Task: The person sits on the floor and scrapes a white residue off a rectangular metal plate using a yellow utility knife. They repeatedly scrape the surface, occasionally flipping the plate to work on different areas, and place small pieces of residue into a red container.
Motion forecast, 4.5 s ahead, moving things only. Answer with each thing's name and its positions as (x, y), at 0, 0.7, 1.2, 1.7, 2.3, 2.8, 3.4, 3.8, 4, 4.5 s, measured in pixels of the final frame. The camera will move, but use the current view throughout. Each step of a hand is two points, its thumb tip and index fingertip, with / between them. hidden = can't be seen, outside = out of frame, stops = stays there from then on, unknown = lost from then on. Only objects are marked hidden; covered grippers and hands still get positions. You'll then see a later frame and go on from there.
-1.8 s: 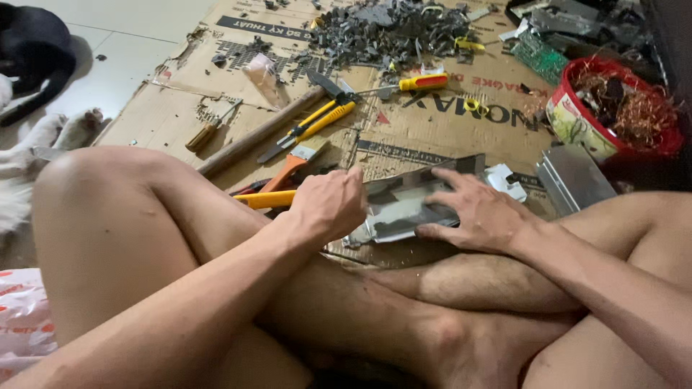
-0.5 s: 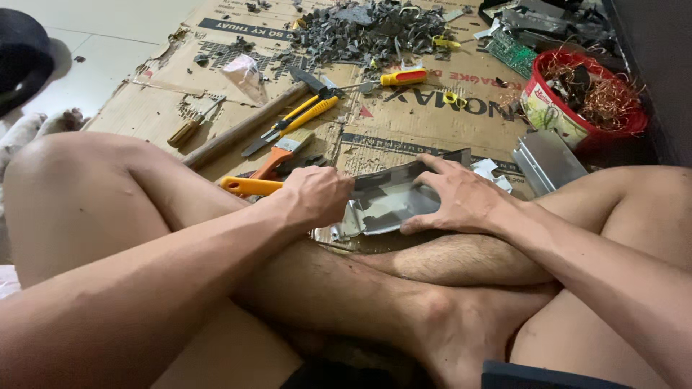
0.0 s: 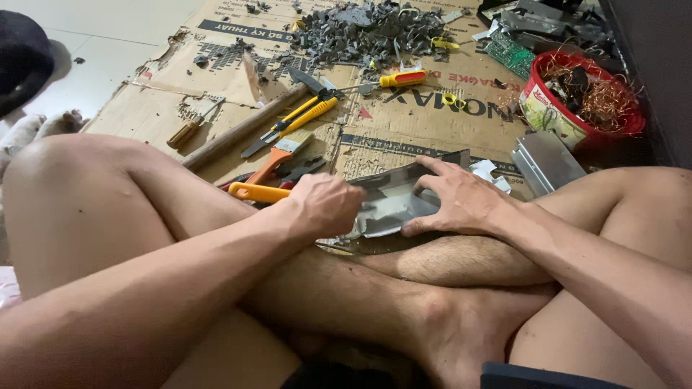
yellow-handled utility knife: (275, 196) (278, 193) (281, 193) (283, 199) (287, 201) (290, 203) (294, 204) (292, 205) (293, 202) (312, 184)
rectangular metal plate with residue: (409, 197) (407, 198) (409, 198) (409, 198) (423, 199) stops
small black transformer: hidden hidden hidden hidden hidden hidden (587, 61) (573, 36) (566, 51) (419, 179)
left hand: (353, 203)/(349, 208) (350, 201)/(346, 207) (352, 195)/(348, 204) (358, 216)/(352, 221) (372, 204)/(362, 210) (375, 194)/(364, 199) (380, 190)/(367, 198) (381, 193)/(367, 197) (383, 188)/(367, 194) (411, 193)/(400, 163)
right hand: (400, 234)/(414, 197) (402, 232)/(416, 198) (401, 232)/(414, 198) (402, 231)/(416, 199) (413, 159)/(420, 151) (583, 89)/(567, 64) (573, 76)/(611, 54) (571, 45)/(598, 25) (556, 64)/(588, 36) (415, 188)/(421, 173)

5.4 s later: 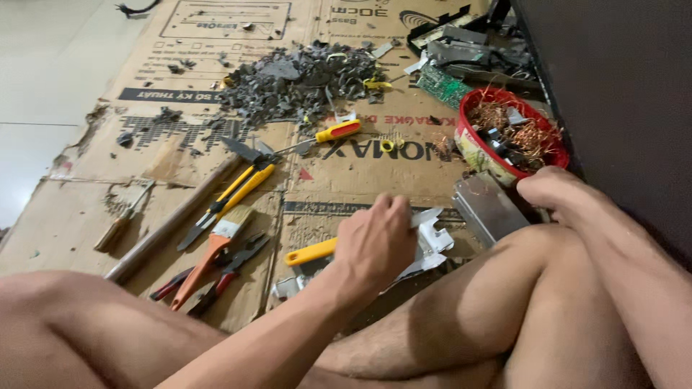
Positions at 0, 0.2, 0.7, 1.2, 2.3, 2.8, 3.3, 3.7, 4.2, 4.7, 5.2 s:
yellow-handled utility knife: (325, 249) (371, 227) (387, 229) (379, 184) (437, 194) (272, 261) (233, 300) (256, 305) (251, 306) (189, 297) (234, 304)
rectangular metal plate with residue: (373, 259) (373, 259) (373, 259) (373, 259) (373, 259) (373, 259) (373, 259) (373, 259) (373, 259) (373, 259) (360, 264)
small black transformer: hidden hidden hidden hidden hidden (350, 285) (350, 285) (360, 266) (448, 187) (477, 205) (477, 205)
tangle of copper wire: hidden hidden hidden hidden (560, 79) (490, 111) (505, 121) stops
left hand: (408, 219)/(402, 220) (445, 236)/(445, 209) (453, 233)/(450, 241) (433, 146)/(428, 144) (482, 114)/(477, 131) (362, 193)/(357, 208) (332, 275)/(313, 290) (345, 295)/(333, 287) (346, 276)/(328, 277) (310, 277)/(262, 244) (309, 285)/(305, 288)
right hand: (532, 190)/(538, 200) (525, 205)/(533, 206) (529, 204)/(545, 199) (481, 172)/(485, 156) (530, 90)/(554, 79) (482, 125)/(512, 120) unknown

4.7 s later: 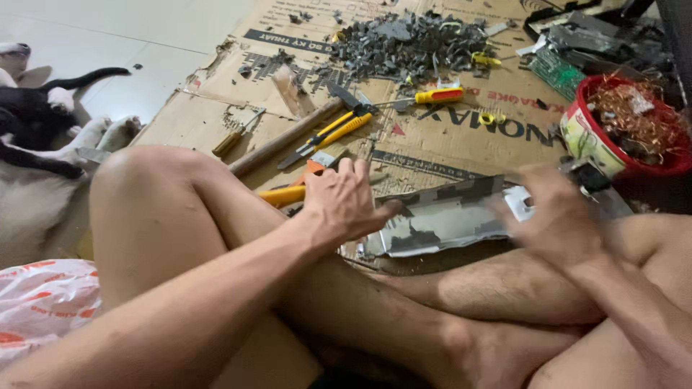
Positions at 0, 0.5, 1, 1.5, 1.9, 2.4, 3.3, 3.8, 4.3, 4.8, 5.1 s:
yellow-handled utility knife: (294, 193) (317, 220) (325, 224) (321, 211) (310, 210) (317, 209) (325, 214) (323, 210) (321, 210) (305, 203) (306, 205)
left hand: (404, 201)/(360, 168) (388, 222)/(382, 225) (400, 231)/(394, 238) (394, 219)/(388, 222) (372, 215)/(369, 221) (375, 214)/(371, 222) (388, 219)/(384, 227) (383, 219)/(379, 225) (384, 219)/(379, 229) (369, 221)/(363, 227) (372, 221)/(364, 229)
right hand: (501, 201)/(510, 172) (425, 252)/(438, 190) (436, 254)/(444, 219) (433, 255)/(441, 225) stops

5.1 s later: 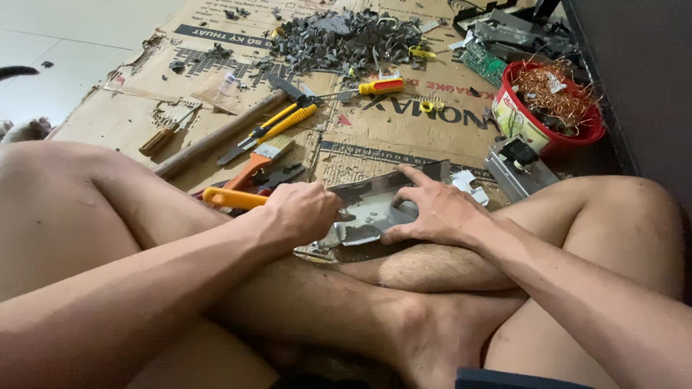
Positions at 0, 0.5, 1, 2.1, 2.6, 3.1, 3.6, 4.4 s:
yellow-handled utility knife: (251, 201) (250, 201) (264, 207) (261, 208) (261, 220) (263, 213) (271, 219) (258, 207)
rectangular metal plate with residue: (386, 206) (389, 206) (390, 204) (391, 213) (395, 213) (396, 212) (398, 210) (404, 190)
left hand: (324, 213)/(316, 222) (323, 211)/(314, 223) (328, 207)/(326, 216) (335, 210)/(329, 221) (340, 228)/(334, 233) (341, 222)/(334, 230) (351, 226)/(342, 234) (336, 209)/(331, 210)
right hand: (382, 239)/(394, 209) (381, 240)/(395, 210) (386, 236)/(395, 208) (386, 245)/(390, 195) (382, 243)/(387, 179) (392, 254)/(390, 177) (398, 250)/(406, 175) (414, 188)/(429, 167)

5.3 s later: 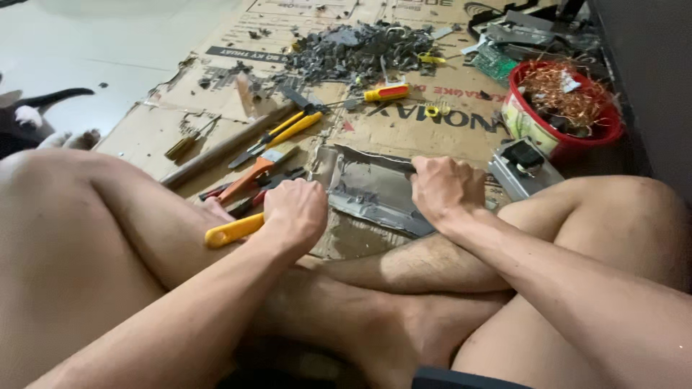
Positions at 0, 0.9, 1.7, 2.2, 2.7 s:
yellow-handled utility knife: (249, 225) (275, 232) (245, 207) (260, 207) (258, 209)
rectangular metal plate with residue: (389, 192) (377, 187) (383, 177) stops
left hand: (315, 202)/(311, 211) (334, 217)/(331, 222) (314, 194)/(308, 202) (325, 192)/(320, 201) (324, 195)/(318, 204)
right hand: (415, 176)/(415, 178) (407, 172)/(412, 177) (421, 188)/(436, 193) (424, 185)/(436, 192) (422, 187)/(431, 188)

